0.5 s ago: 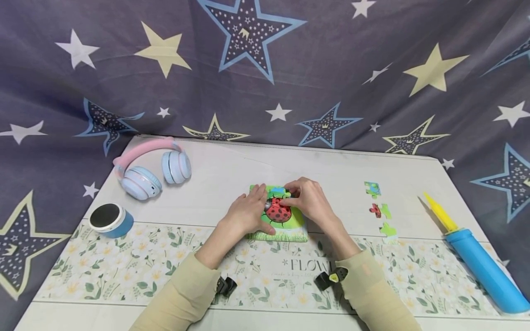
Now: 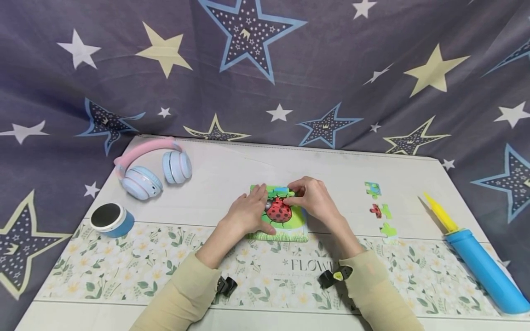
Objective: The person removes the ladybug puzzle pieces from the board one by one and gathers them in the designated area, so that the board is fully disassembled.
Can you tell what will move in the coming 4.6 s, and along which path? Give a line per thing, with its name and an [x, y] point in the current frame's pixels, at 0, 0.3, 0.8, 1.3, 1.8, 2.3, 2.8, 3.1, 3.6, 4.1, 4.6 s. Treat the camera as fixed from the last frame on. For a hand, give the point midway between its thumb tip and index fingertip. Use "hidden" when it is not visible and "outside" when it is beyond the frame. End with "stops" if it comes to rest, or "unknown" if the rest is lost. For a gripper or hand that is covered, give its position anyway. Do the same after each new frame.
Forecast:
blue, green and red puzzle piece: [281, 192] [292, 191] [325, 187] [344, 182] [346, 185] stops
right hand: [281, 194] [293, 192] [325, 187] [344, 184] [346, 187] [347, 188] [340, 173] [320, 167] [284, 183] [273, 198] [269, 208]

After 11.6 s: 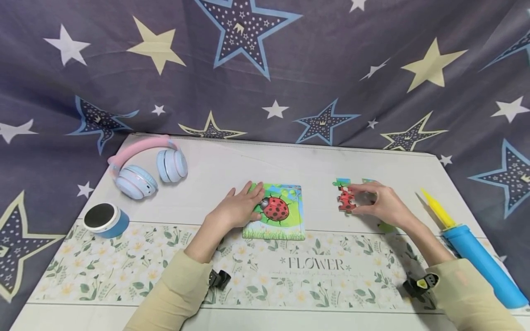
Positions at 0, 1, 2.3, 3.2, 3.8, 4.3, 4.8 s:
green and white puzzle piece: [274, 225] [274, 225] [274, 225] [275, 223] [276, 222] [276, 221] [299, 219]
right hand: [343, 198] [340, 189] [270, 218] [269, 222] [268, 223] [270, 221] [297, 216]

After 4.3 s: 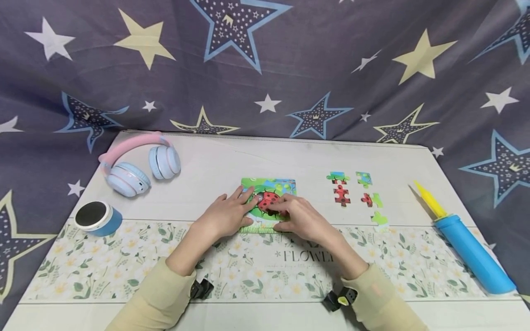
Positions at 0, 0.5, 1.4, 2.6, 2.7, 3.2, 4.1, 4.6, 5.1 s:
green and white puzzle piece: [270, 216] [293, 214] [343, 218] stops
right hand: [264, 216] [291, 211] [342, 216] [335, 196] [330, 190] [295, 170] [254, 179] [253, 187] [251, 188]

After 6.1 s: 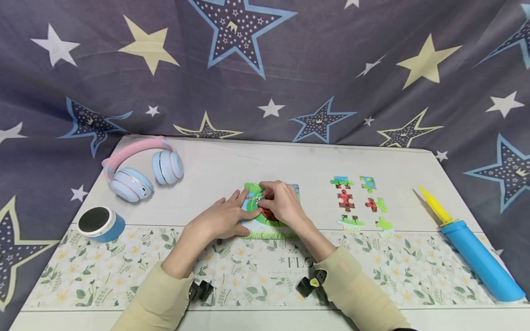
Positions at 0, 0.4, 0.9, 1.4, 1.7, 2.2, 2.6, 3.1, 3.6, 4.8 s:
green corner puzzle piece with antennae: [253, 189] [254, 189] [256, 191] [264, 191] [280, 185] [304, 180] [312, 179] stops
right hand: [253, 192] [255, 192] [257, 192] [264, 189] [280, 185] [304, 179] [312, 179] [313, 180] [313, 174] [253, 202]

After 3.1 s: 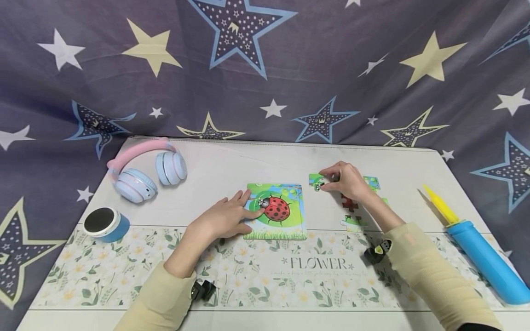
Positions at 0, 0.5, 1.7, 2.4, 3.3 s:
right hand: [315, 181] [316, 175] [255, 202] [254, 208] [255, 207]

